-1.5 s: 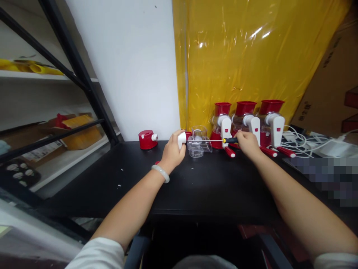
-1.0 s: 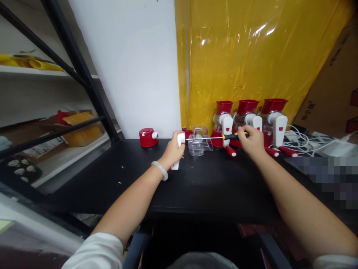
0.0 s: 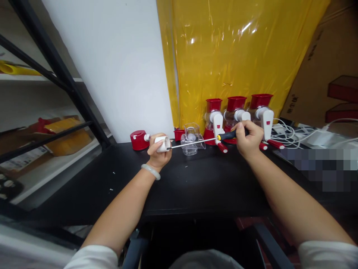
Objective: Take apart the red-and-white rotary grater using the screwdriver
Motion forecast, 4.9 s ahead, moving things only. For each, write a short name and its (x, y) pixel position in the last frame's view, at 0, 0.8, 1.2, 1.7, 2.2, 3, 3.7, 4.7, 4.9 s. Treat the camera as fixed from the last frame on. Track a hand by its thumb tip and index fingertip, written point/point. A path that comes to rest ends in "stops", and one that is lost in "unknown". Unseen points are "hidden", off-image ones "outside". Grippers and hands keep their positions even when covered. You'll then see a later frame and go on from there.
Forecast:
white crank handle with red grip: (159, 147) (167, 146) (167, 148) (167, 151) (167, 153) (170, 153) (170, 154) stops
left hand: (170, 143)/(161, 144) (176, 141)/(172, 130) (172, 138)/(172, 130) (172, 136)/(173, 133) (172, 136)/(173, 135) (176, 140)/(176, 136) (176, 139)/(176, 137) stops
right hand: (237, 125)/(234, 132) (227, 123)/(227, 136) (224, 125)/(226, 135) (223, 126)/(226, 132) (222, 127)/(224, 130) (225, 130)/(225, 141) (226, 128)/(229, 139) (230, 127)/(231, 135) (231, 127)/(231, 134)

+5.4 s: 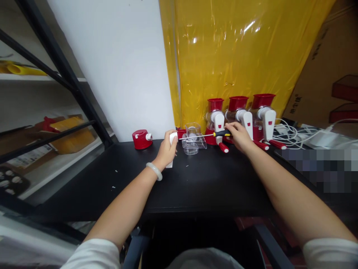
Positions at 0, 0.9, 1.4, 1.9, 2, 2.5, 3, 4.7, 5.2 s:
right hand: (226, 122)/(226, 129) (230, 125)/(231, 134) (228, 125)/(230, 130) (231, 120)/(229, 130) (231, 120)/(227, 130) (230, 127)/(227, 138) (236, 121)/(230, 132) (226, 123)/(228, 130) (224, 125)/(225, 128)

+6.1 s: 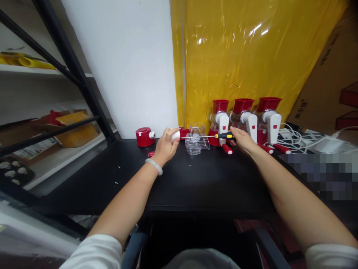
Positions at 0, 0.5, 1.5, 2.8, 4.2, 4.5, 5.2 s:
right hand: (229, 127)/(229, 135) (230, 128)/(228, 130) (234, 122)/(232, 132) (233, 130)/(234, 124) (233, 128)/(234, 126) (233, 125)/(234, 126) (232, 126)/(234, 129)

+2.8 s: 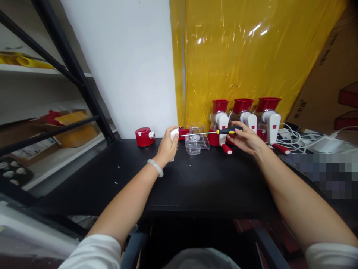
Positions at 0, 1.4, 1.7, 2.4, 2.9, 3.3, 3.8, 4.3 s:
right hand: (233, 130)/(233, 124) (232, 128)/(233, 126) (233, 125)/(233, 126) (232, 126)/(233, 129) (231, 128)/(233, 127) (231, 126)/(232, 131) (231, 129)/(230, 128) (229, 128)/(230, 128)

